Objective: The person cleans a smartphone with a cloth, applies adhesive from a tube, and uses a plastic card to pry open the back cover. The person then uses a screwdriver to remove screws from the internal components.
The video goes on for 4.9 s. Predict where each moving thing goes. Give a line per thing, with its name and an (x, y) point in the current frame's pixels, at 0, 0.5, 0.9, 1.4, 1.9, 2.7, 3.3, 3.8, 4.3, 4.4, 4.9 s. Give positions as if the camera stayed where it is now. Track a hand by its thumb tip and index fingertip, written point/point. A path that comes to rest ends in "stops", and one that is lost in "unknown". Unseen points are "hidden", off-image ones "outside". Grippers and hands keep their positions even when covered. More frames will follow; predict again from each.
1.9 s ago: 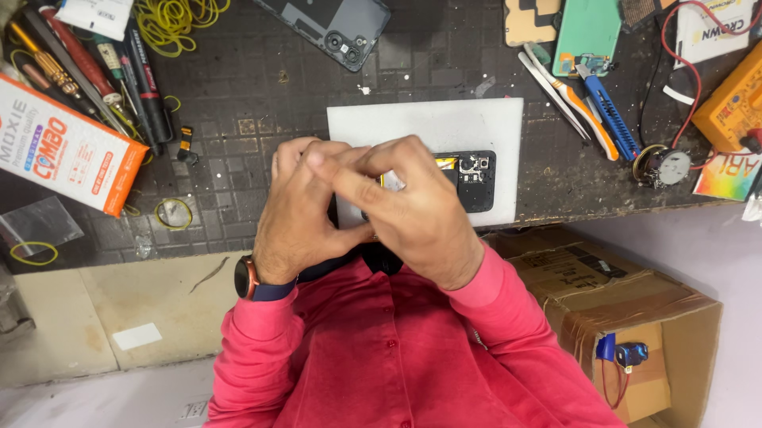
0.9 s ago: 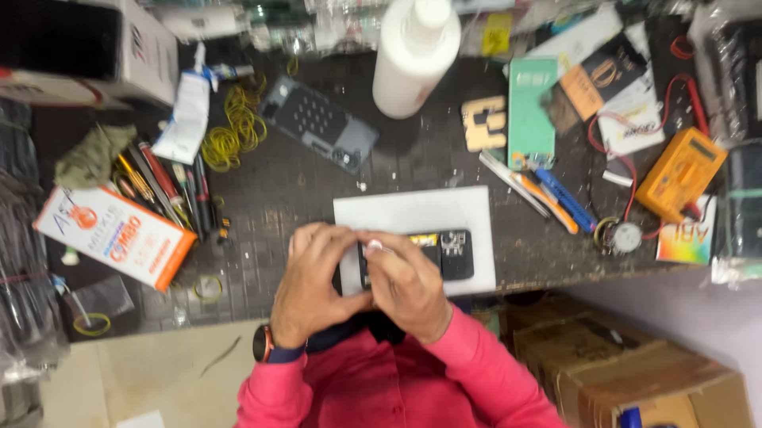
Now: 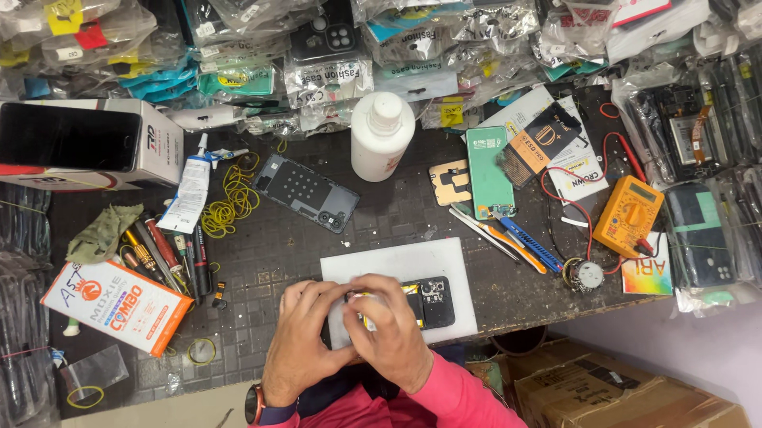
red precision screwdriver: (352, 298) (351, 303) (348, 306) (342, 301) (350, 298) (370, 285) (383, 274) (388, 272) (412, 285) (403, 300) (390, 310)
left hand: (361, 347)/(348, 287) (360, 345)/(348, 289) (358, 348)/(347, 289) (355, 339)/(342, 291) (351, 324)/(341, 290) (352, 313)/(342, 288) (349, 306)/(343, 288) (349, 302)/(343, 290) (322, 254)/(317, 248) (321, 228)/(317, 224) (330, 197)/(314, 172)
right hand: (350, 307)/(360, 296) (344, 311)/(352, 298) (344, 312)/(351, 298) (347, 311)/(346, 296) (351, 308)/(355, 294) (370, 291)/(385, 270) (378, 282)/(401, 257) (383, 276)/(410, 250) (399, 293)/(439, 266) (392, 303)/(427, 279) (378, 320)/(408, 293)

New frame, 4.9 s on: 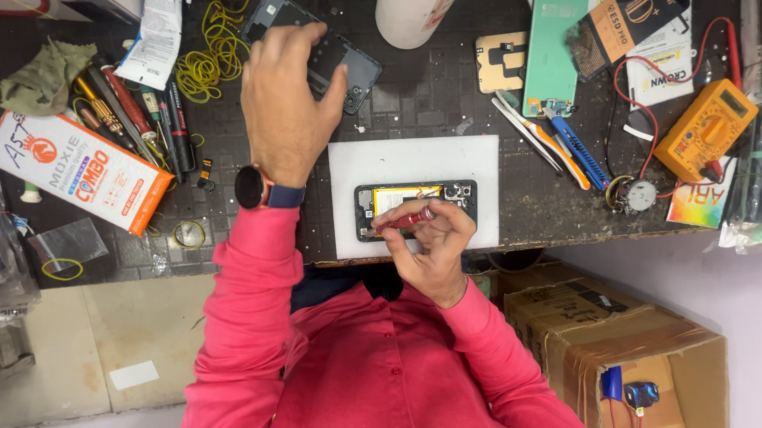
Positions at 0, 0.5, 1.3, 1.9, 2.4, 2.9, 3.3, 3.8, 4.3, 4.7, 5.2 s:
red precision screwdriver: (405, 221) (360, 240) (367, 250) (379, 250) (375, 245) (373, 244) (378, 243) (379, 243) (375, 251) (382, 244) (384, 238)
left hand: (339, 69)/(319, 28) (318, 198)/(336, 166) (325, 219)/(351, 182) stops
right hand: (388, 229)/(430, 204) (360, 242)/(360, 237) (359, 251)/(359, 249) (371, 245)/(386, 242) (358, 246)/(378, 243) (361, 245)/(377, 242) (364, 244)/(383, 243) (366, 245)/(388, 242) (363, 246)/(382, 257) (368, 243)/(391, 241) (376, 241)/(394, 234)

